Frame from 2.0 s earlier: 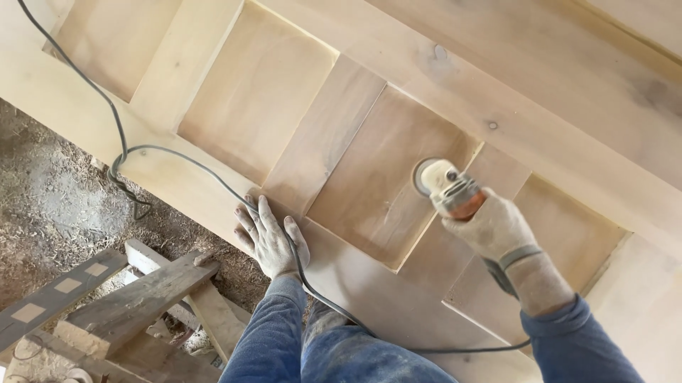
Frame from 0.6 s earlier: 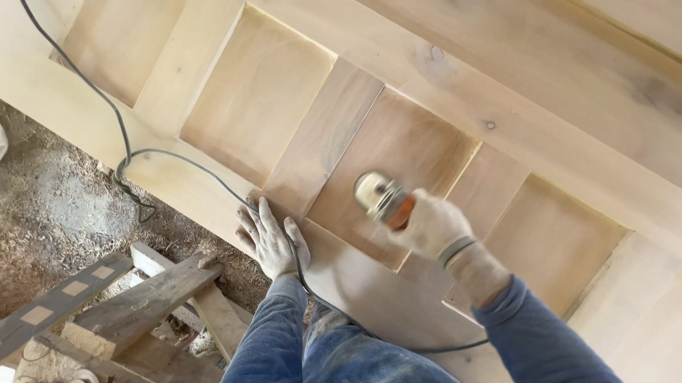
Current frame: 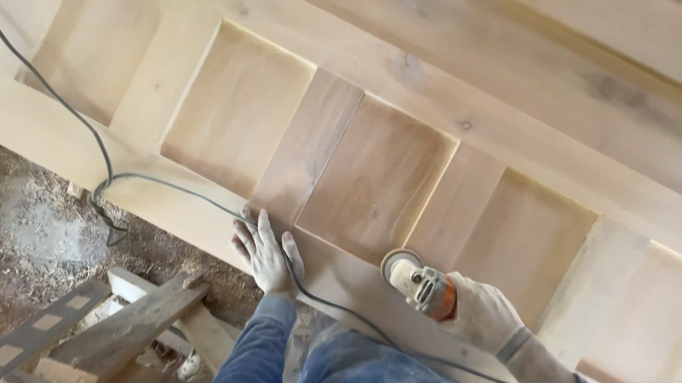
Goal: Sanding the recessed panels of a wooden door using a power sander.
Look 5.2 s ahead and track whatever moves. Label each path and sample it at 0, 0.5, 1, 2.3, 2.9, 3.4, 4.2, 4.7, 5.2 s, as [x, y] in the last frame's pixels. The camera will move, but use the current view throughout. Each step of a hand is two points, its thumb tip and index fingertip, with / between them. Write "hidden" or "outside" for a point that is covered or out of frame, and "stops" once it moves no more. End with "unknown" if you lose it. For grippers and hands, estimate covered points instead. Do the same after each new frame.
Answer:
orange and gray corded power sander: [441, 299] [490, 193] [496, 128] [526, 124] [476, 166] [450, 248] [547, 148] [533, 128] [448, 250]
left hand: [288, 234]/[260, 210] [378, 265]/[362, 235] [379, 236]/[360, 210] [357, 231]/[331, 216] [356, 231]/[330, 217] [348, 232]/[329, 215] [354, 228]/[328, 213] [351, 226]/[328, 212] [342, 238]/[327, 215]
right hand: [434, 313]/[440, 289] [482, 213]/[489, 190] [480, 148]/[495, 136] [513, 151]/[527, 132] [469, 191]/[482, 171] [457, 265]/[465, 241] [532, 175]/[541, 154] [517, 153]/[535, 135] [453, 268]/[465, 244]

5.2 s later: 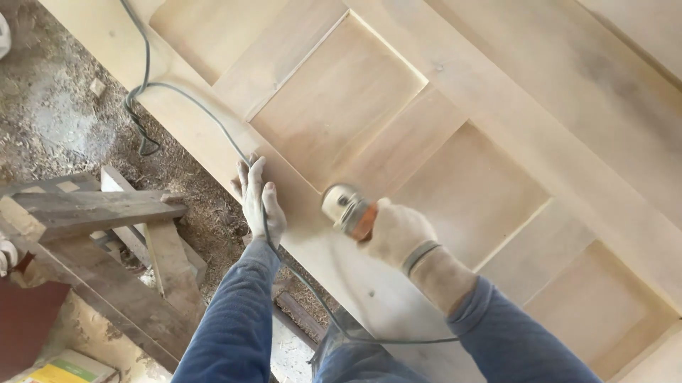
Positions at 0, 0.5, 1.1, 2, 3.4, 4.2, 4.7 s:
orange and gray corded power sander: [364, 222] [402, 175] [490, 129] [415, 205] [530, 309] [410, 253] [469, 197]
left hand: [268, 182]/[263, 158] [345, 237]/[336, 209] [361, 244]/[348, 212] [337, 220]/[324, 194] [334, 224]/[319, 196] [326, 225]/[312, 194] [328, 225]/[313, 194]
right hand: [362, 241]/[384, 222] [393, 197]/[416, 182] [469, 150]/[476, 139] [412, 228]/[431, 204] [509, 315]/[523, 299] [404, 269]/[423, 251] [450, 214]/[479, 199]

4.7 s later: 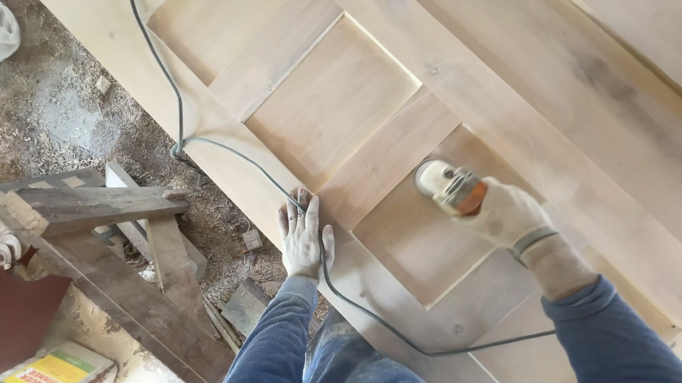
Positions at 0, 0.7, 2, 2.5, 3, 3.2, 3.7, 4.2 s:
orange and gray corded power sander: [470, 197] [436, 236] [439, 222] [508, 190] [425, 270] [449, 282] [528, 213] [493, 267]
right hand: [450, 215]/[480, 199] [423, 251]/[448, 238] [433, 238]/[448, 221] [485, 209]/[505, 198] [419, 286]/[438, 272] [437, 299]/[455, 272] [501, 229]/[520, 217] [472, 277]/[495, 267]

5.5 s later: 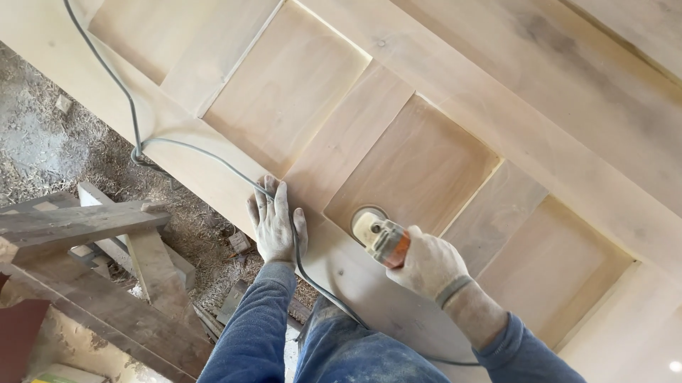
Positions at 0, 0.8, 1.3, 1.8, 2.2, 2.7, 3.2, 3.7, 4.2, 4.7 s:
orange and gray corded power sander: [396, 249] [471, 232] [491, 180] [411, 237] [464, 230] [491, 181] [443, 243] [409, 251] [471, 165] [376, 218]
right hand: [389, 264]/[408, 246] [451, 248]/[473, 235] [470, 196]/[490, 186] [405, 255]/[423, 235] [448, 245]/[469, 231] [469, 199]/[488, 192] [428, 254]/[452, 245] [404, 271]/[422, 253] [448, 183]/[469, 170] [373, 238]/[395, 219]

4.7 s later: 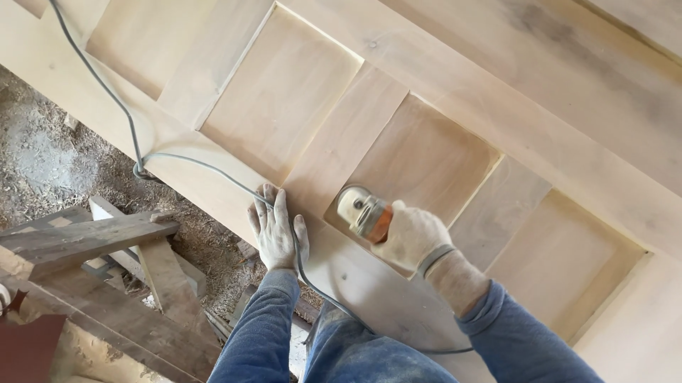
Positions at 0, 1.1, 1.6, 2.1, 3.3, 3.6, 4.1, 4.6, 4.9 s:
orange and gray corded power sander: [378, 223] [378, 232] [452, 139] [499, 182] [440, 180] [405, 253] [485, 205] [433, 215] [416, 255]
right hand: [376, 244]/[397, 224] [380, 252]/[395, 229] [436, 167]/[458, 154] [476, 202]/[498, 190] [424, 202]/[445, 191] [402, 271]/[418, 252] [462, 223]/[482, 213] [418, 233]/[439, 219] [414, 274]/[428, 255]

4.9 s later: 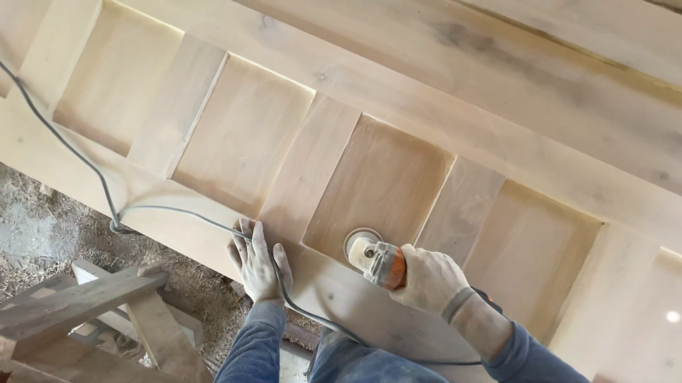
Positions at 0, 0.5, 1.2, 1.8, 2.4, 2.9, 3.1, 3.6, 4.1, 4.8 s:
orange and gray corded power sander: [393, 268] [454, 295] [474, 113] [403, 201] [392, 266] [458, 148] [478, 119] [439, 205] [400, 286] [456, 162]
left hand: [277, 241]/[256, 218] [336, 273]/[323, 245] [336, 261]/[322, 237] [299, 254]/[277, 239] [296, 258]/[278, 241] [300, 254]/[280, 239] stops
right hand: [394, 287]/[405, 266] [447, 308]/[460, 291] [454, 138]/[473, 125] [397, 224]/[409, 204] [393, 288]/[402, 258] [447, 177]/[465, 162] [460, 146]/[486, 139] [429, 229]/[444, 209] [401, 304]/[405, 274] [444, 190]/[457, 172]

